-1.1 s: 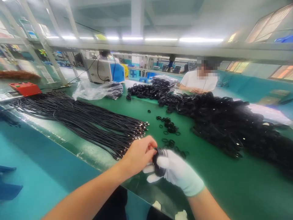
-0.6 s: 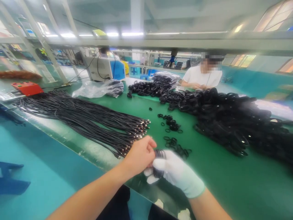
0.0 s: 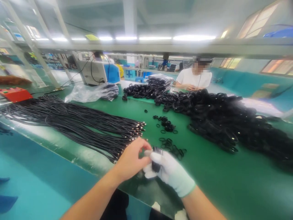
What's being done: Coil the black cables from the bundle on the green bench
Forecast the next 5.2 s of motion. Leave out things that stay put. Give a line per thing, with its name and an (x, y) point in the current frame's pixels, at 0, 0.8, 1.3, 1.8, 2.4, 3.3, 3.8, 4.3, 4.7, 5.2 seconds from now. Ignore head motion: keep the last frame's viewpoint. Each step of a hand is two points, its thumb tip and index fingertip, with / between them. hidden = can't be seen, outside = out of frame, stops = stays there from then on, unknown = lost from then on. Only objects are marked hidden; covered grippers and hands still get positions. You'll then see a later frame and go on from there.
black cable: (156, 159) (156, 160) (193, 143) (179, 147) (175, 156) (158, 155) (168, 152) (163, 152) (158, 150) (153, 154)
small black elastic band: hidden hidden hidden (167, 147) (161, 162) (157, 167) (160, 151) hidden hidden hidden
left hand: (150, 161)/(153, 155) (148, 157)/(154, 156) (164, 150)/(167, 152) (167, 144)/(164, 148) (159, 165)/(158, 167) (156, 168)/(157, 160) (157, 147)/(159, 144) (159, 149)/(167, 139) (157, 149)/(156, 152) (147, 151)/(155, 146)
right hand: (151, 155)/(146, 158) (148, 172)/(146, 170) (190, 137)/(185, 135) (171, 143)/(172, 139) (173, 172)/(166, 159) (154, 164)/(154, 144) (164, 165)/(159, 147) (166, 145)/(155, 152) (156, 161)/(153, 148) (153, 166)/(149, 150)

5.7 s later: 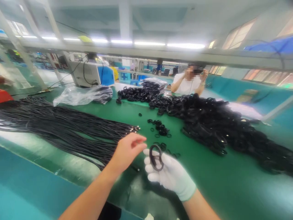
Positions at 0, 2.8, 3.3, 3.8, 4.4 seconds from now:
black cable: hidden hidden hidden (109, 124) (147, 162)
left hand: (145, 145)/(147, 141) (95, 146)/(96, 146) (93, 136)/(93, 131) (98, 117)/(108, 115) (147, 153)/(148, 160)

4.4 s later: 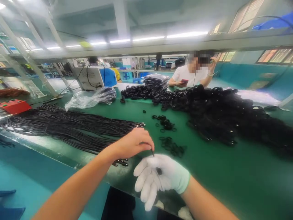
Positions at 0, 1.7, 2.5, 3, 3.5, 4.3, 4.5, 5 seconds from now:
black cable: (153, 155) (166, 151) (165, 153) (156, 170) (163, 152) (152, 163) (158, 154) (150, 170)
left hand: (152, 146)/(154, 153) (149, 165)/(149, 170) (144, 160)/(146, 163) (153, 159)/(151, 157) (142, 159)/(143, 164) (140, 159)/(142, 166) (138, 165)/(141, 168) (148, 163)/(142, 161)
right hand: (146, 161)/(136, 174) (166, 137)/(160, 137) (169, 139)/(157, 134) (155, 166)/(139, 168) (164, 138)/(155, 134) (153, 151)/(149, 151) (159, 141)/(152, 136) (145, 162)/(139, 163)

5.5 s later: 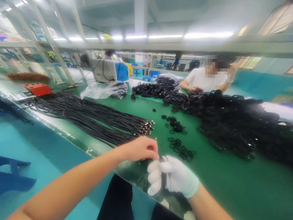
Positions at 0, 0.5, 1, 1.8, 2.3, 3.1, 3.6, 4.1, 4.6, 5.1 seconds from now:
black cable: (164, 173) (159, 164) (161, 172) (162, 174) (162, 170) (164, 161) (165, 158) (164, 161) (164, 163) (193, 145)
left hand: (158, 159)/(155, 158) (156, 163)/(156, 158) (157, 167)/(160, 165) (160, 164)/(171, 164) (159, 157)/(170, 161) (158, 153)/(162, 148) (159, 161)/(159, 156) (155, 153)/(160, 151) (156, 154)/(161, 156) (164, 135)/(166, 136)
right hand: (162, 165)/(150, 170) (159, 170)/(150, 180) (159, 185)/(159, 204) (161, 174)/(149, 186) (159, 181)/(150, 153) (161, 158)/(153, 156) (160, 153)/(156, 155) (159, 162)/(155, 157) (157, 166)/(154, 164) (195, 137)/(185, 136)

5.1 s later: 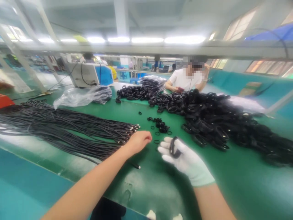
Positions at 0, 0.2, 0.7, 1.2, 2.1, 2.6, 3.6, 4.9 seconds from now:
black cable: (175, 147) (172, 149) (165, 151) (165, 161) (150, 162) (155, 155) (154, 161) (158, 152)
small black elastic band: hidden hidden (154, 156) (153, 168) (150, 178) hidden hidden hidden
left hand: (149, 141)/(150, 141) (155, 142)/(155, 142) (155, 151)/(152, 157) (147, 171)/(150, 172) (149, 180)/(156, 158) (144, 157)/(147, 162) (150, 152)/(156, 147) (141, 140)/(141, 138)
right hand: (175, 139)/(167, 139) (171, 142)/(164, 142) (157, 148)/(158, 144) (166, 167)/(156, 160) (146, 178)/(143, 157) (149, 165)/(150, 153) (158, 146)/(144, 158) (163, 150)/(148, 149)

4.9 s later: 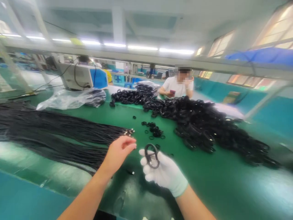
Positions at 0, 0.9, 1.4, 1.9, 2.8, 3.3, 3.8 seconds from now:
black cable: hidden hidden hidden (136, 165) (156, 156) (149, 173) (158, 168)
left hand: (135, 145)/(136, 143) (87, 148)/(89, 147) (85, 140)/(88, 141) (131, 154)/(134, 156) (134, 159)/(135, 164) (140, 155)/(141, 159) (134, 153)/(134, 160)

